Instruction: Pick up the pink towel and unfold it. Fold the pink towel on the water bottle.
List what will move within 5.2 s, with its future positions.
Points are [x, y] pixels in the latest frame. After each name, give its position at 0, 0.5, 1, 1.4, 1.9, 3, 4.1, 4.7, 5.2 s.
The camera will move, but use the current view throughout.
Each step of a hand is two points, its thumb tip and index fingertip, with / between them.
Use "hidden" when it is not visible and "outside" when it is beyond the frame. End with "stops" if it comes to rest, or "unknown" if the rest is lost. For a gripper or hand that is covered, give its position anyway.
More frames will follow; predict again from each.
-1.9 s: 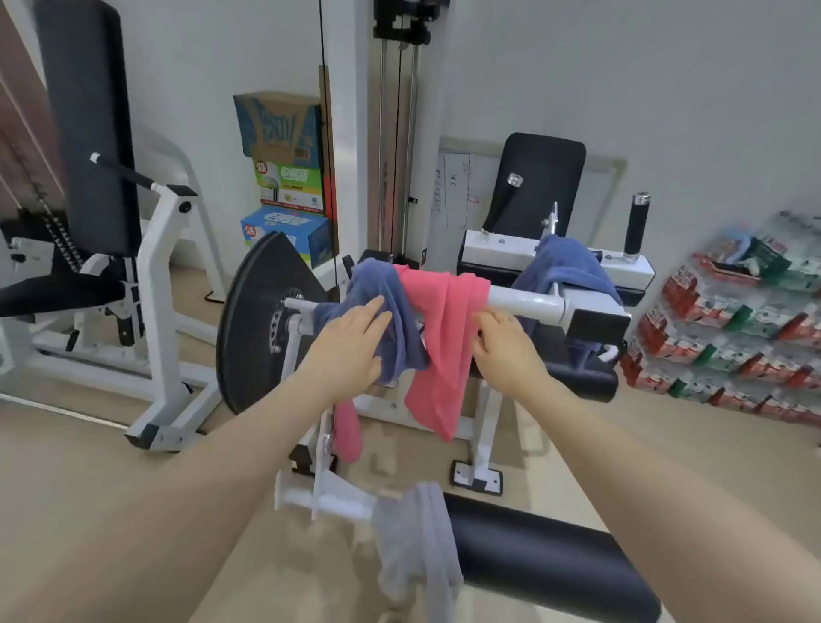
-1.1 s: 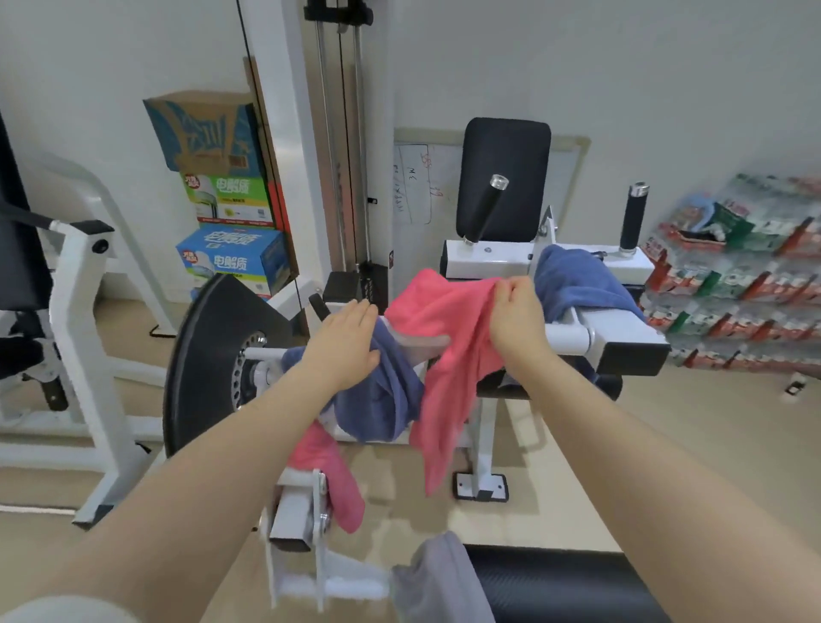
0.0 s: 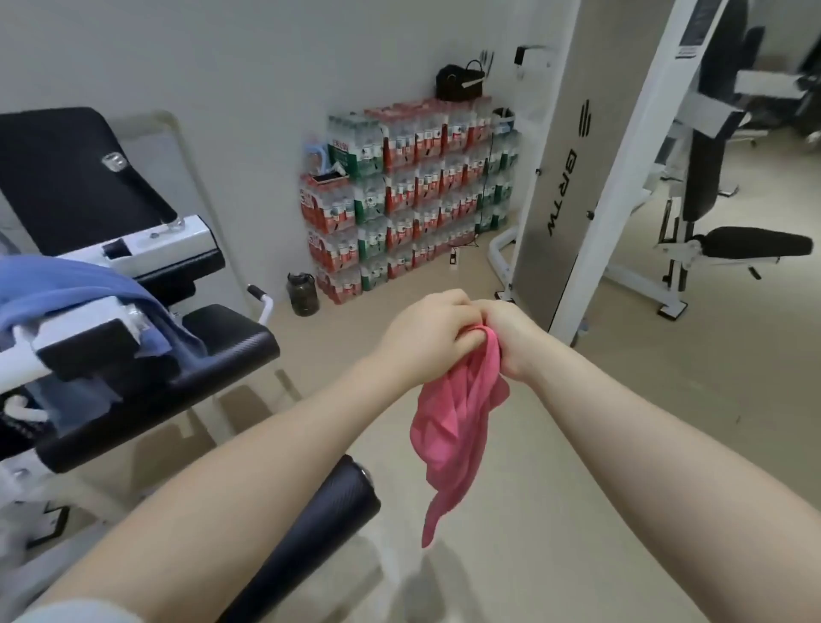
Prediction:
pink towel: [457, 417] [475, 289] [450, 165] [469, 137] [439, 112] [388, 119] [404, 122] [404, 111] [397, 104]
left hand: [481, 324]/[471, 333] [468, 215]/[474, 219] [461, 136]/[466, 135] [465, 101]/[469, 97] [417, 82]/[422, 79] [410, 99]/[404, 102] [390, 105]/[385, 101] [370, 116]/[363, 115] [336, 88]/[333, 94]
right hand: [458, 326]/[455, 327] [475, 219]/[467, 212] [462, 145]/[463, 136] [463, 113]/[460, 112] [458, 98]/[451, 101] [405, 101]/[405, 104] [410, 92]/[406, 95] [371, 115]/[363, 113] [357, 97]/[354, 95]

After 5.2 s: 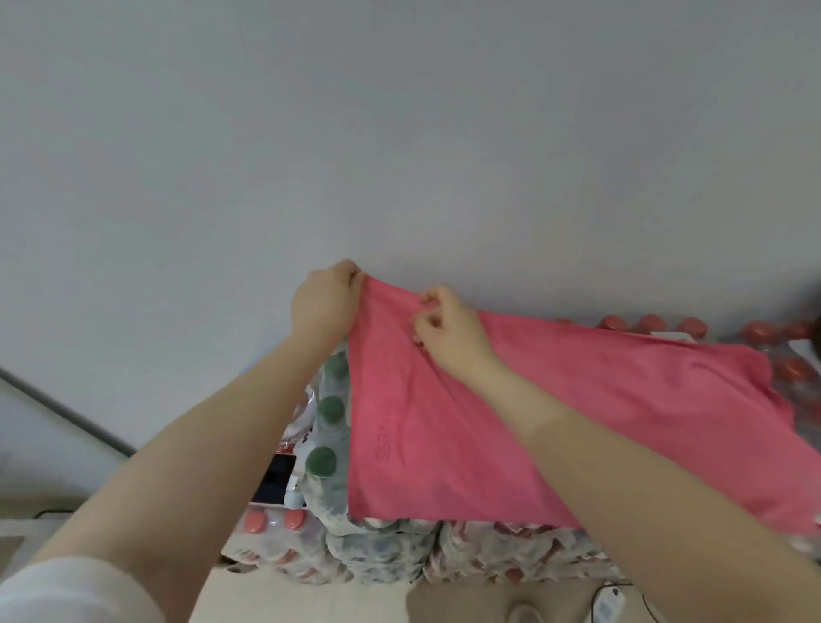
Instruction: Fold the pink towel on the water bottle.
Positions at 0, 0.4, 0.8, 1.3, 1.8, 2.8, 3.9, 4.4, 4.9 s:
pink towel: [577, 405] [563, 416] [543, 418] [525, 426] [566, 445] [487, 419] [537, 444] [565, 447] [558, 454]
left hand: [357, 265]/[352, 271] [428, 339]/[433, 326] [586, 444]/[550, 381] [764, 519]/[748, 450] [729, 489]/[698, 451] [370, 492]/[331, 455] [497, 368]/[510, 367] [555, 373]/[582, 382] [559, 356]/[576, 381]
right hand: [418, 320]/[414, 307] [472, 382]/[475, 345] [623, 465]/[624, 427] [819, 508]/[776, 517] outside [420, 460]/[400, 429] [613, 372]/[592, 358] [577, 377]/[561, 357] [584, 396]/[560, 353]

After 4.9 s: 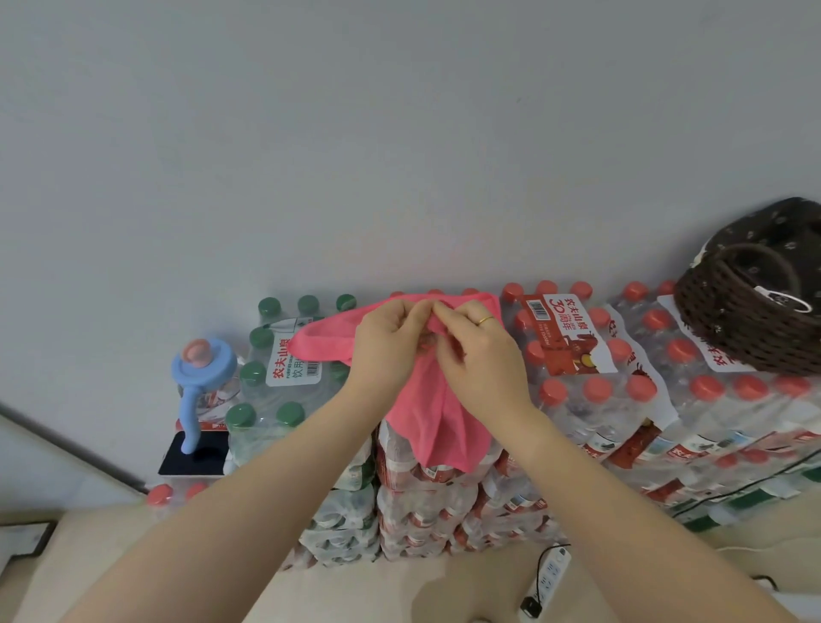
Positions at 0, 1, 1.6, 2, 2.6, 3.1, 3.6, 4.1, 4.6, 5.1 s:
pink towel: [426, 379] [458, 333] [625, 500] [509, 428] [487, 377] [484, 364] [500, 358] [509, 367] [511, 372] [527, 378]
left hand: [427, 300]/[438, 318] [306, 177]/[325, 205] [441, 361]/[428, 329] [398, 333]/[393, 349] [408, 274]/[407, 279] [415, 268]/[405, 270] [471, 357]/[439, 319] [403, 426]/[389, 424] [418, 420]/[412, 419] [439, 428]/[440, 428]
right hand: [441, 328]/[430, 299] [662, 296]/[631, 287] outside [655, 356]/[652, 361] [583, 284]/[570, 296] [534, 285]/[546, 256] [596, 362]/[608, 332] [636, 408]/[634, 414] [609, 420]/[602, 415] [620, 454]/[623, 432]

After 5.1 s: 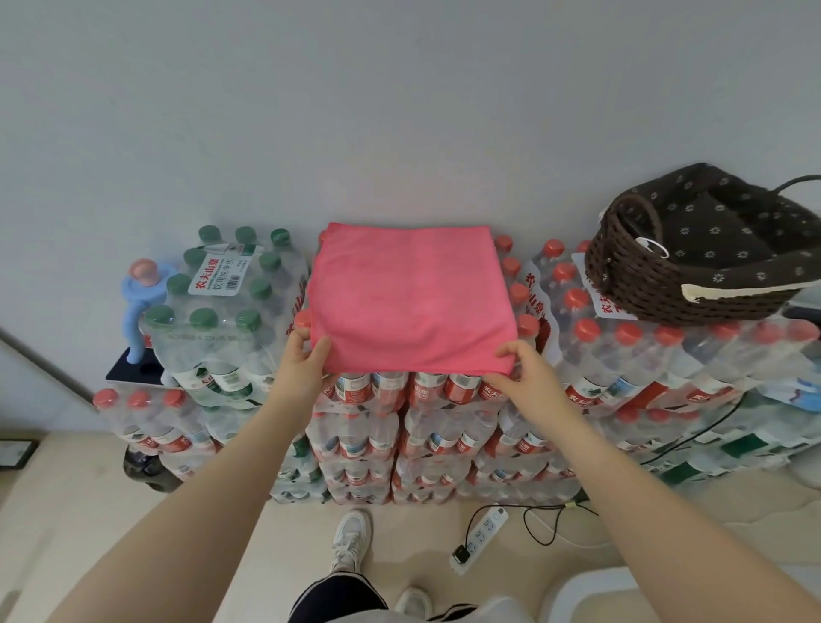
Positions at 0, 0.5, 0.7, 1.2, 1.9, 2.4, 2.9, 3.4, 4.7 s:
pink towel: [410, 299] [418, 301] [417, 305] [416, 305] [418, 314] [413, 311] [406, 301] [410, 303] [395, 274]
left hand: [326, 336]/[328, 336] [324, 343]/[324, 358] [315, 347]/[309, 359] [323, 337]/[325, 333] [336, 397]/[328, 373] [353, 366]/[354, 357] [339, 328]/[354, 338] [335, 340]/[342, 344] [264, 241]/[285, 239]
right hand: [485, 372]/[493, 355] [534, 362]/[539, 360] [536, 368]/[528, 359] [546, 320]/[541, 310] [405, 376]/[391, 382] [377, 377]/[369, 362] [348, 340]/[345, 336] [358, 334]/[353, 328] [514, 302]/[514, 281]

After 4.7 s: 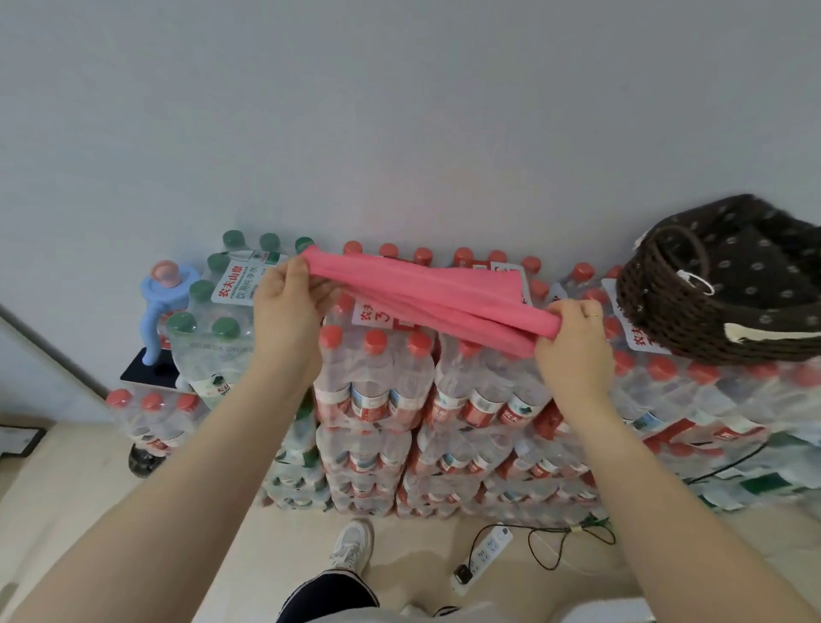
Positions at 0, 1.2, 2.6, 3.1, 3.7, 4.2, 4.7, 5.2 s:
pink towel: [430, 298] [462, 245] [445, 294] [444, 293] [447, 287] [478, 295] [515, 291] [489, 293]
left hand: [299, 259]/[321, 258] [334, 201]/[351, 197] [369, 231]/[361, 248] [370, 235]/[358, 237] [426, 286]/[424, 247] [508, 293]/[510, 259] [569, 319]/[559, 265] [490, 251]/[502, 237]
right hand: [549, 332]/[550, 309] [584, 245]/[581, 220] [535, 262]/[531, 278] [535, 261]/[546, 275] [509, 280]/[541, 269] [553, 285]/[569, 297] [580, 262]/[586, 271] [502, 279]/[500, 275]

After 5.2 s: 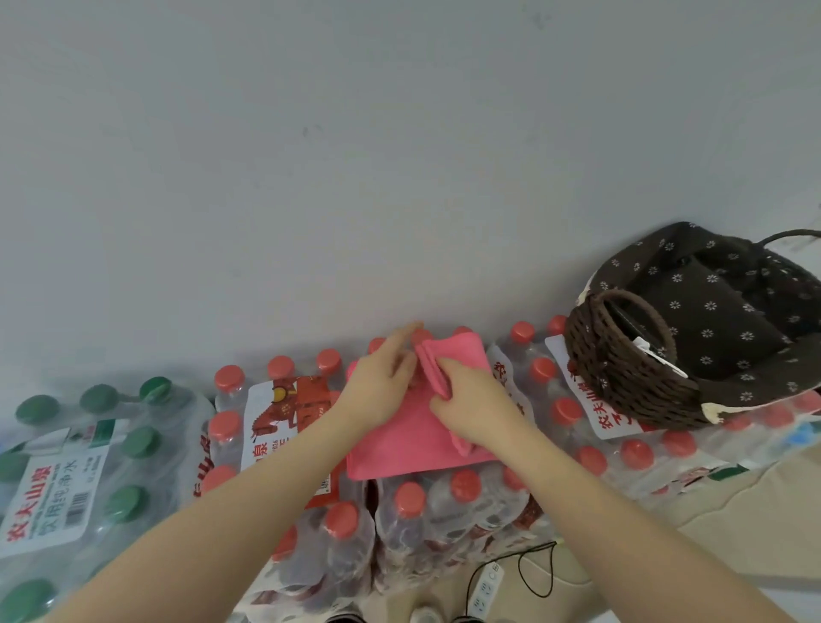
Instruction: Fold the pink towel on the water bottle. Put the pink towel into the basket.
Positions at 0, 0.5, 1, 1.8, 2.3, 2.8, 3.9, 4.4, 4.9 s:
pink towel: [421, 411] [417, 407] [419, 408] [423, 404] [476, 399] [487, 400] [520, 385] [791, 271] [716, 312]
left hand: [411, 355]/[422, 328] [394, 366]/[392, 333] [393, 379]/[350, 362] [388, 397]/[387, 391] [496, 355]/[489, 365] [489, 379]/[490, 377] [479, 367]/[501, 341] [773, 193]/[745, 211] [695, 292]/[691, 273]
right hand: [433, 392]/[430, 379] [420, 419]/[438, 394] [433, 399]/[439, 350] [437, 407]/[445, 375] [496, 337]/[447, 366] [500, 431]/[514, 403] [551, 403]/[560, 383] outside [755, 317]/[790, 319]

